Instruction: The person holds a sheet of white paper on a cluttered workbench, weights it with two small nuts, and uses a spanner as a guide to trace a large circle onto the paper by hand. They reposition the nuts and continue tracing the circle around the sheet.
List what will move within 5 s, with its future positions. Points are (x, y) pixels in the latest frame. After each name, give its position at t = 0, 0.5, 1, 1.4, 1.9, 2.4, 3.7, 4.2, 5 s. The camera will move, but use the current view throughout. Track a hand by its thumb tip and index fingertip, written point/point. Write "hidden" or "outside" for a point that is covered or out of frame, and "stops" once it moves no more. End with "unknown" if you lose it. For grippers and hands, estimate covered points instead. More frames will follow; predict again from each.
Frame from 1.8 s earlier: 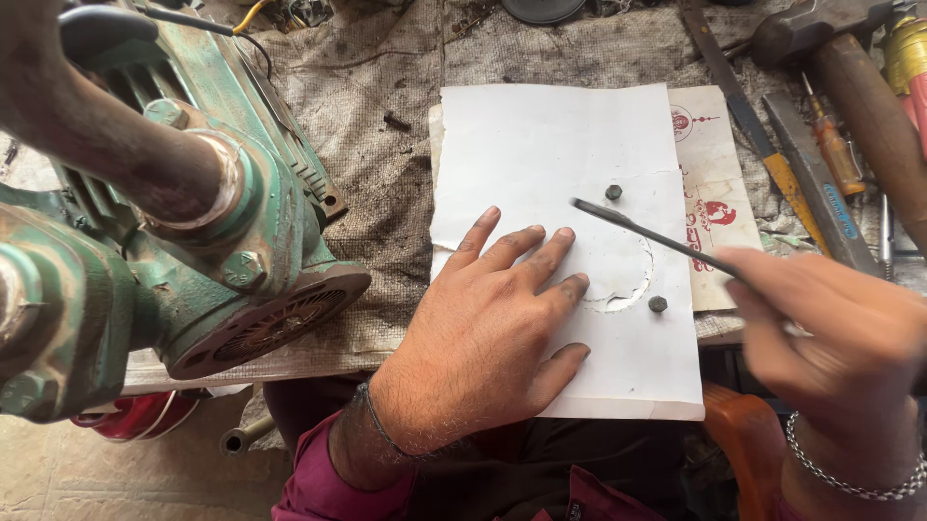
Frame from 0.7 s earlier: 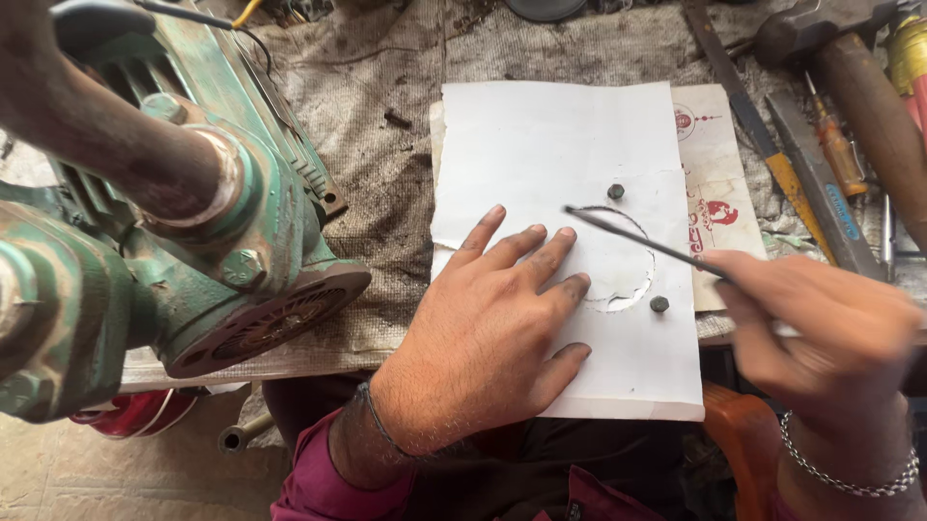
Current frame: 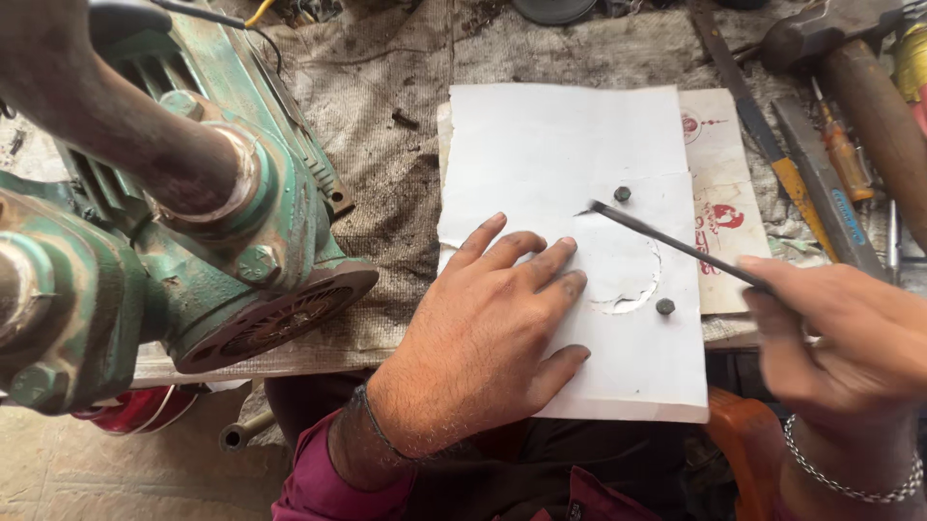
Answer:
dark steel open-ended spanner: (702, 256) (688, 252) (683, 256) (690, 250) (678, 255) (692, 261) (668, 277) (683, 282) (666, 289)
right hand: (725, 263)/(727, 248) (722, 274)/(723, 257) (715, 276)/(718, 259) (723, 264)/(724, 247) (720, 267)/(721, 252) (724, 275)/(725, 257) (721, 300)/(724, 277) (726, 301)/(728, 274) (708, 324)/(710, 286)

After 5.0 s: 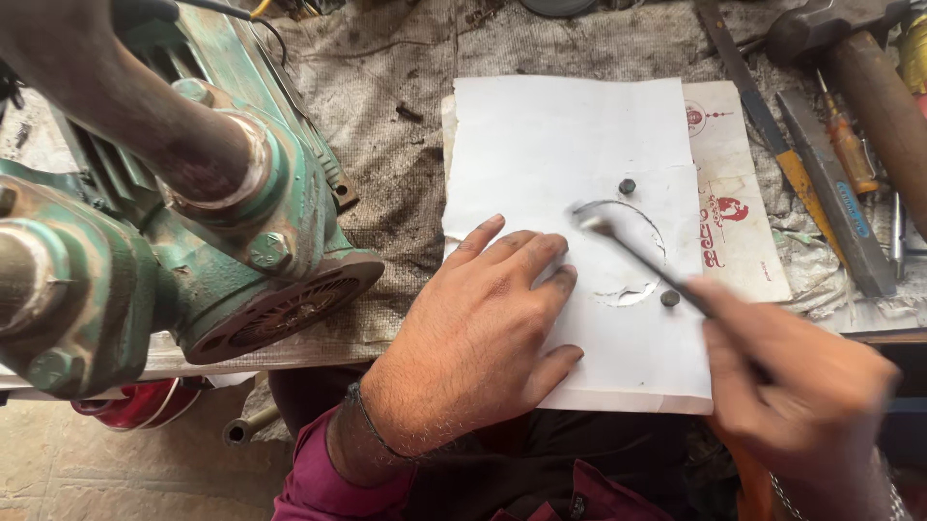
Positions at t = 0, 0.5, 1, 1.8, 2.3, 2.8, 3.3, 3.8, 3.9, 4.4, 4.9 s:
dark steel open-ended spanner: (671, 282) (742, 308) (688, 339) (681, 333) (692, 294) (756, 320) (708, 300) (679, 290) (732, 298) (734, 288) (737, 280)
left hand: (569, 363)/(562, 274) (564, 359)/(554, 277) (559, 326)/(549, 302) (552, 315)/(545, 295) (554, 311)/(547, 288) (560, 314)/(548, 286) (561, 310)/(547, 289) (564, 305)/(544, 298) stops
right hand: (712, 317)/(714, 279) (759, 352)/(773, 308) (743, 363)/(745, 335) (728, 368)/(726, 336) (730, 351)/(737, 309) (721, 347)/(729, 312) (705, 335)/(710, 298) (711, 342)/(726, 319) (716, 335)/(737, 309) (724, 321)/(743, 295) (777, 335)/(806, 304)

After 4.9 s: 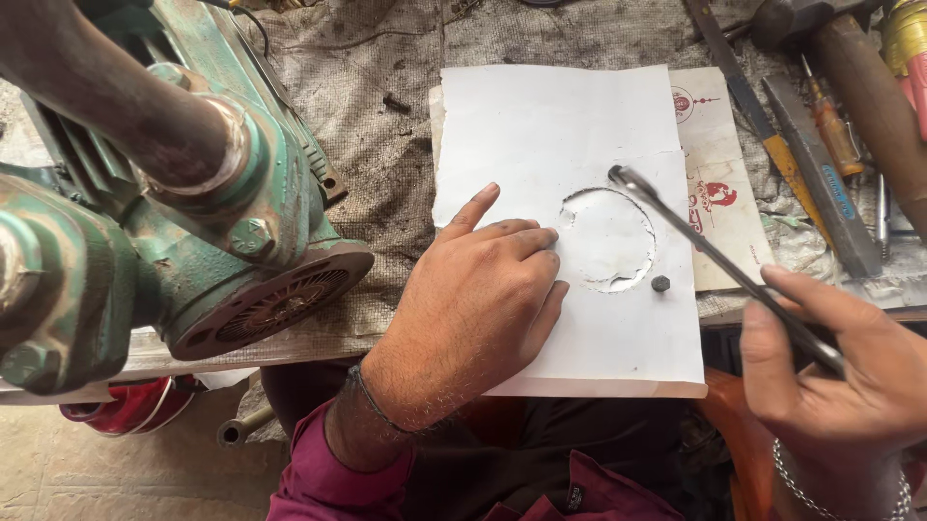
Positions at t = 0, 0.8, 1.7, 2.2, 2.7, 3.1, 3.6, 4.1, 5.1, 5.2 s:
dark steel open-ended spanner: (727, 266) (721, 273) (755, 289) (743, 302) (769, 312) (760, 312) (730, 317) (741, 315) (730, 296) (741, 294)
left hand: (555, 289)/(536, 285) (607, 324)/(578, 229) (606, 327)/(577, 227) (604, 327)/(578, 228) (603, 326)/(576, 225) (602, 328)/(576, 227) (600, 341)/(575, 228) (603, 349)/(573, 229) (573, 328)/(565, 226) (566, 315)/(561, 225)
right hand: (766, 319)/(794, 288) (770, 322)/(770, 287) (784, 338)/(781, 295) (768, 350)/(760, 302) (816, 373)/(816, 333) (815, 359)/(809, 321) (801, 363)/(792, 322) (800, 357)/(795, 314) (788, 331)/(773, 299) (787, 329)/(773, 297)

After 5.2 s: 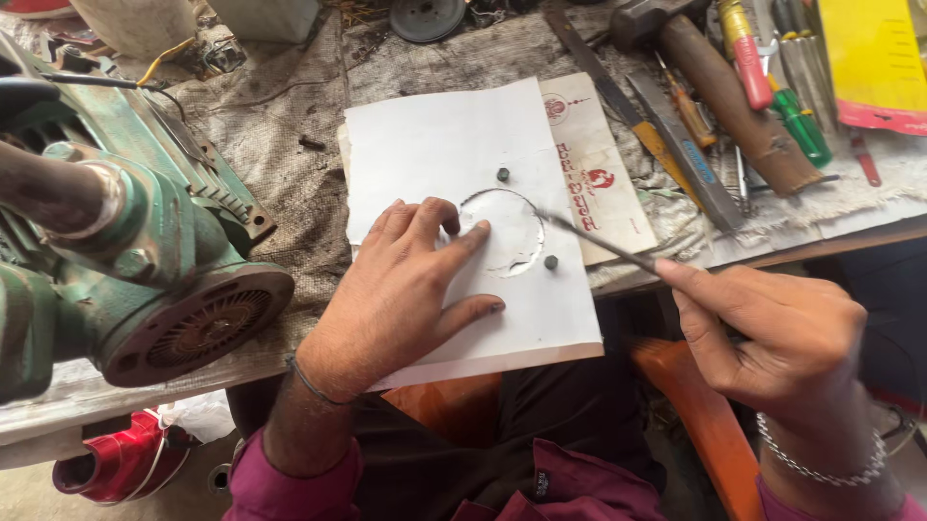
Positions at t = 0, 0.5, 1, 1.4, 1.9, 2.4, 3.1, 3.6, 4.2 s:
dark steel open-ended spanner: (637, 262) (626, 235) (606, 264) (621, 251) (607, 260) (649, 218) (651, 195) (630, 176) (546, 194)
sheet of white paper: (463, 230) (463, 230) (463, 230) (463, 230) (463, 230) (463, 230) (465, 221) (408, 184) (406, 195)
small dark hex nut: (503, 174) (503, 174) (503, 174) (503, 174) (503, 174) (503, 174) (497, 166) (405, 121) (409, 124)
small dark hex nut: (550, 262) (550, 262) (550, 262) (550, 262) (550, 262) (550, 262) (545, 247) (492, 157) (500, 162)
left hand: (495, 306)/(479, 226) (488, 279)/(474, 224) (472, 278)/(490, 230) (484, 267)/(495, 233) (491, 263)/(496, 237) (498, 256)/(488, 248) (506, 239)/(474, 231) (464, 183)/(435, 179) (491, 254)/(470, 198)
right hand: (680, 286)/(660, 260) (664, 259)/(651, 234) (654, 281)/(643, 256) (663, 274)/(657, 248) (649, 286)/(637, 258) (672, 248)/(683, 209) (672, 232)/(675, 195) (656, 207)/(652, 170) (573, 233)/(559, 192)

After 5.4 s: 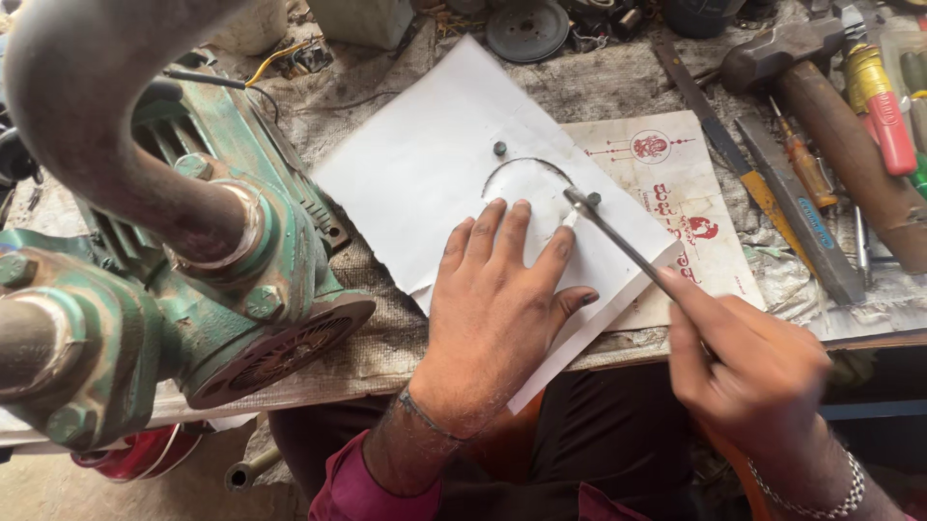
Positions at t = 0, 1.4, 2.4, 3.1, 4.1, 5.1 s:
dark steel open-ended spanner: (642, 263) (636, 248) (629, 262) (639, 276) (629, 258) (713, 194)
left hand: (589, 295)/(563, 227) (594, 296)/(566, 224) (594, 299)/(564, 225) (592, 295)/(564, 223) (590, 299)/(564, 225) (489, 285)/(507, 232)
right hand: (679, 311)/(673, 272) (677, 301)/(669, 255) (675, 320)/(666, 280) (683, 317)/(674, 276) (670, 311)/(659, 266) (673, 283)/(697, 218)

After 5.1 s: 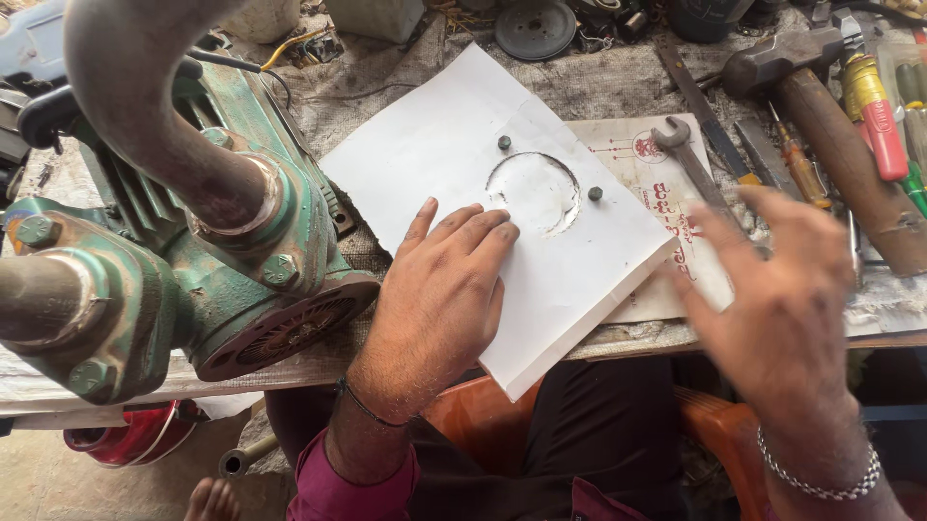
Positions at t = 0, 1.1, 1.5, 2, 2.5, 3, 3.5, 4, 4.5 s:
dark steel open-ended spanner: (711, 194) (711, 194) (711, 194) (711, 194) (711, 194) (737, 178) (651, 234) (650, 215) (657, 210)
left hand: (489, 278)/(509, 226) (490, 297)/(475, 136) (490, 317)/(497, 147) (563, 346)/(507, 196) (516, 358)/(515, 247) (601, 349)/(526, 241) (610, 377)/(532, 257) stops
right hand: (669, 281)/(694, 219) (595, 266)/(548, 234) (595, 251)/(551, 220) (584, 285)/(579, 212) (682, 267)/(694, 203) (768, 201)/(765, 191) (700, 240)/(694, 230) (704, 216)/(688, 203) (712, 215)/(686, 197)

